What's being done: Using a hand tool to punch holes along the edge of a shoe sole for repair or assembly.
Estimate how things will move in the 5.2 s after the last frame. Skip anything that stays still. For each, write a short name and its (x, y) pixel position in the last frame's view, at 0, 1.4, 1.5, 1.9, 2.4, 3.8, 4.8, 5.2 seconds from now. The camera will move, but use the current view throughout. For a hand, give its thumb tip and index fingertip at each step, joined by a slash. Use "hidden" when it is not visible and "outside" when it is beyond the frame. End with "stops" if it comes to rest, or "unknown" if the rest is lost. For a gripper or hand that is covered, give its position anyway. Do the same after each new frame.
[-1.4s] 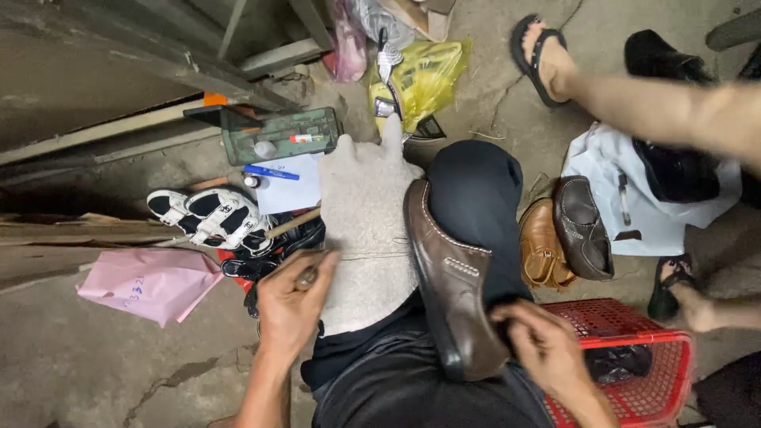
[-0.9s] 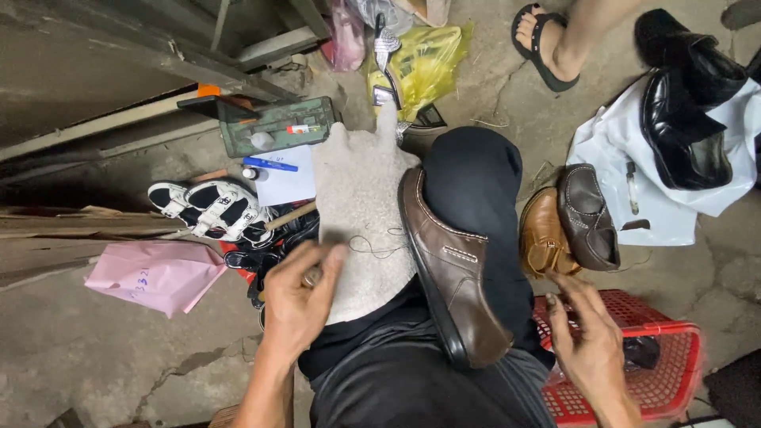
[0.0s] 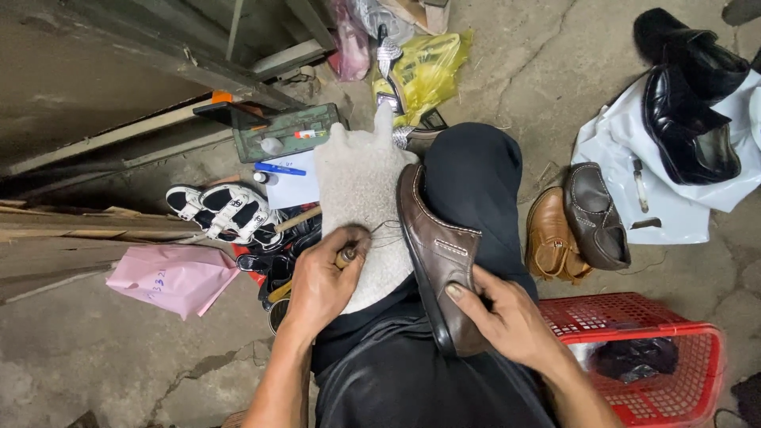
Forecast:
wooden-handled awl: (347, 254) (365, 254) (384, 250) (365, 246) (366, 254) (385, 255) (369, 259) (353, 265)
thin dark thread: (384, 231) (395, 228) (398, 231) (396, 234) (400, 240) (402, 242) hidden hidden
left hand: (366, 245)/(370, 241) (369, 244)/(376, 212) (392, 243)/(398, 225) (390, 242)/(393, 241) (393, 251)/(395, 249) (408, 248)/(394, 270) (392, 251)/(390, 267) (377, 263)/(368, 242)
right hand: (454, 292)/(446, 277) (489, 292)/(518, 319) (507, 301)/(517, 325) (545, 288)/(579, 319) (567, 294)/(577, 282) (491, 298)/(483, 293) (475, 323)/(453, 292) (455, 304)/(444, 286)

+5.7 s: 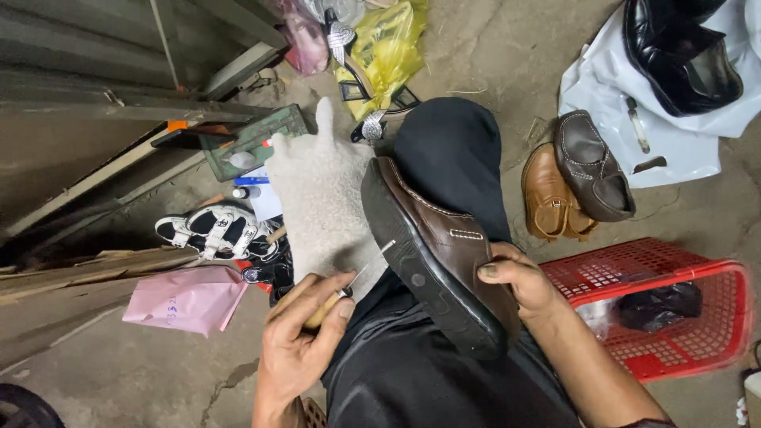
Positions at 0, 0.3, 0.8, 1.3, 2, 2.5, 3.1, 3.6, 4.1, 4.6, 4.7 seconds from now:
brown leather shoe with white stitching: (440, 257) (440, 259) (438, 258) (436, 257) (420, 260) (418, 253) (417, 251) (405, 244) (399, 269) stops
wooden-handled awl: (339, 297) (352, 301) (355, 298) (351, 298) (342, 277) (353, 252) (341, 249) (347, 255) (329, 264) stops
left hand: (349, 305)/(352, 277) (361, 308)/(364, 281) (368, 301)/(371, 278) (363, 302)/(364, 278) (343, 290)/(359, 259) (344, 265)/(375, 246) (355, 260)/(363, 245) (361, 257)/(373, 243) (341, 269)/(356, 253) (339, 275)/(353, 253) (341, 275)/(353, 254)
right hand: (484, 276)/(466, 271) (488, 267)/(472, 252) (483, 268)/(466, 253) (471, 271)/(450, 257) (431, 277)/(410, 266) (426, 281)/(409, 275) (421, 273)/(405, 267) (411, 277)/(402, 280) (590, 233)/(611, 218) (457, 291)/(454, 279) (472, 309)/(466, 313)

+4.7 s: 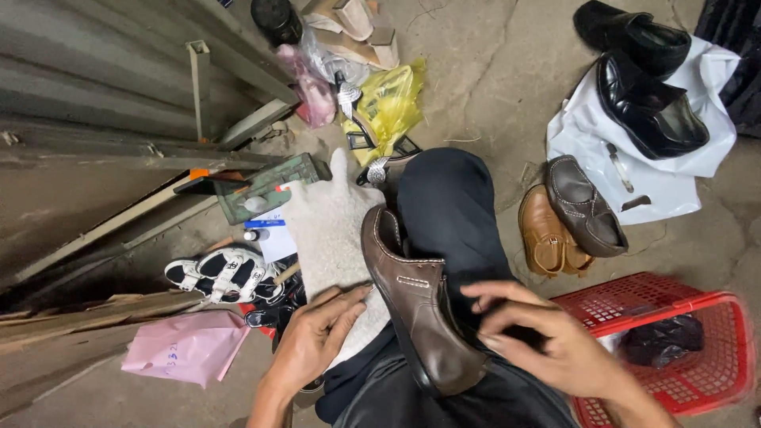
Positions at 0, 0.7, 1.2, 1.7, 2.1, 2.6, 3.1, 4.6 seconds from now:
brown leather shoe with white stitching: (416, 304) (416, 304) (413, 302) (416, 301) (416, 302) (416, 301) (422, 305) (437, 295)
wooden-handled awl: (351, 303) (351, 303) (346, 301) (346, 300) (345, 301) (343, 301) (365, 296) (318, 320)
left hand: (359, 311)/(370, 291) (362, 310)/(370, 289) (357, 309)/(366, 288) (359, 306)/(368, 287) (358, 306)/(368, 290) (358, 305)/(368, 289) (364, 308)/(372, 291) (351, 313)/(334, 328)
right hand: (488, 339)/(483, 344) (444, 293)/(435, 309) (415, 291)/(402, 295) (409, 296)/(401, 302) (411, 290)/(402, 294) (413, 294)/(402, 293) (440, 294)/(414, 286) (546, 305)/(529, 290)

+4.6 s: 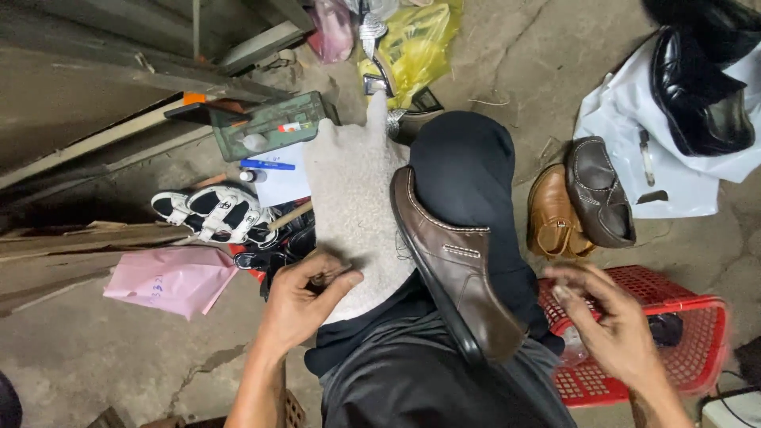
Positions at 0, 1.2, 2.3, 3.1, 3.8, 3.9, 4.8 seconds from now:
brown leather shoe with white stitching: (452, 271) (446, 272) (448, 269) (452, 265) (437, 264) (438, 264) (447, 265)
wooden-handled awl: (321, 281) (342, 323) (362, 277) (371, 280) (390, 285) (390, 284) (351, 282)
left hand: (358, 277)/(337, 290) (369, 300)/(365, 314) (387, 266)/(389, 265) (395, 273)/(393, 267) (399, 281)/(391, 292) (403, 280)/(391, 290) (359, 292)/(357, 257)
right hand: (561, 295)/(545, 276) (457, 290)/(435, 275) (487, 293)/(477, 257) (622, 312)/(586, 337) (492, 302)/(491, 311) (493, 302)/(525, 320) (443, 303)/(432, 289)

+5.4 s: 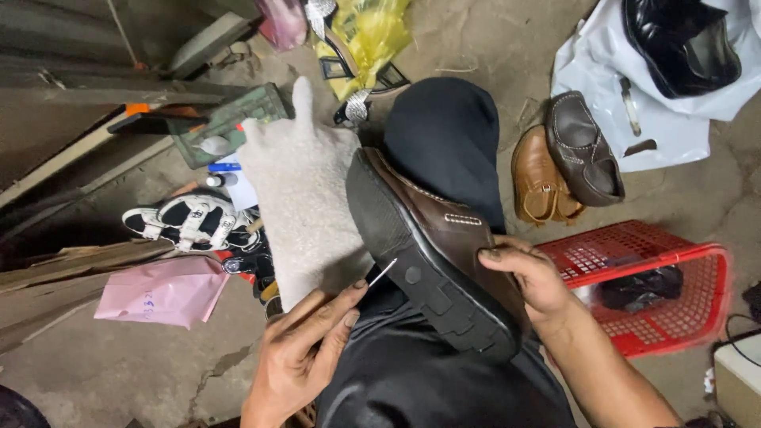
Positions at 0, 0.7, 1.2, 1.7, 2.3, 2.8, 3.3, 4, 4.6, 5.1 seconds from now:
brown leather shoe with white stitching: (436, 252) (442, 254) (439, 253) (422, 265) (418, 266) (401, 257) (395, 258) (401, 257) (387, 252) (389, 250)
wooden-handled awl: (360, 292) (387, 284) (384, 282) (345, 284) (351, 274) hidden hidden hidden hidden hidden
left hand: (350, 318)/(362, 286) (379, 307)/(390, 273) (371, 307)/(387, 275) (339, 298)/(361, 272) (356, 281)/(381, 257) (345, 268)/(359, 257) (347, 272)/(358, 259) (344, 273)/(355, 257) (331, 266)/(342, 254) (333, 262)/(344, 252)
right hand: (484, 258)/(463, 247) (494, 263)/(477, 248) (486, 267)/(468, 251) (434, 286)/(413, 281) (418, 283)/(436, 300) (444, 264)/(432, 267) (448, 271)/(437, 253) (436, 288)/(421, 287) (401, 256)/(395, 266) (401, 263)/(396, 232)

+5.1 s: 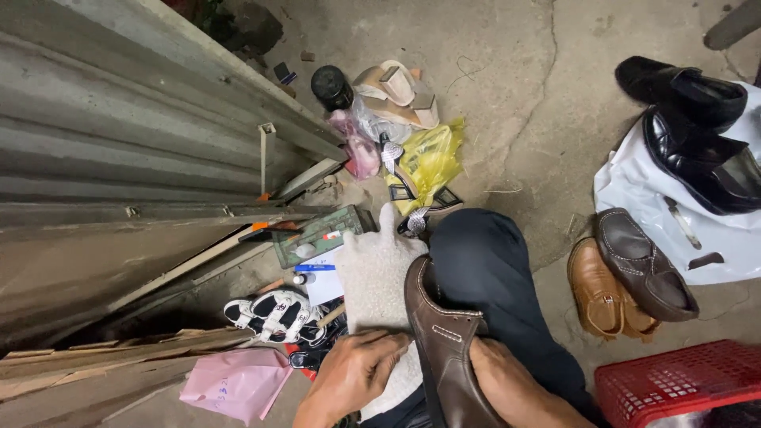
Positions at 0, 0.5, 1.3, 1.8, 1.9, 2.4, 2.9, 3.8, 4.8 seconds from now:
wooden-handled awl: hidden hidden (394, 348) (388, 351) (392, 349) (390, 354) (375, 357) (365, 365) (357, 358)
left hand: (399, 351)/(408, 343) (409, 347)/(404, 353) (406, 351)/(383, 363) (389, 354)/(392, 355) (390, 361)/(397, 358) (415, 352)/(381, 363) (392, 357)/(384, 350) (359, 357)/(351, 387) (365, 366)/(364, 343)
right hand: (459, 362)/(453, 331) (453, 380)/(452, 351) (456, 369)/(448, 360) (452, 373)/(447, 363) (455, 372)/(450, 365) (452, 372)/(446, 362) (455, 373)/(446, 356) (461, 370)/(448, 352) (463, 367)/(451, 358)

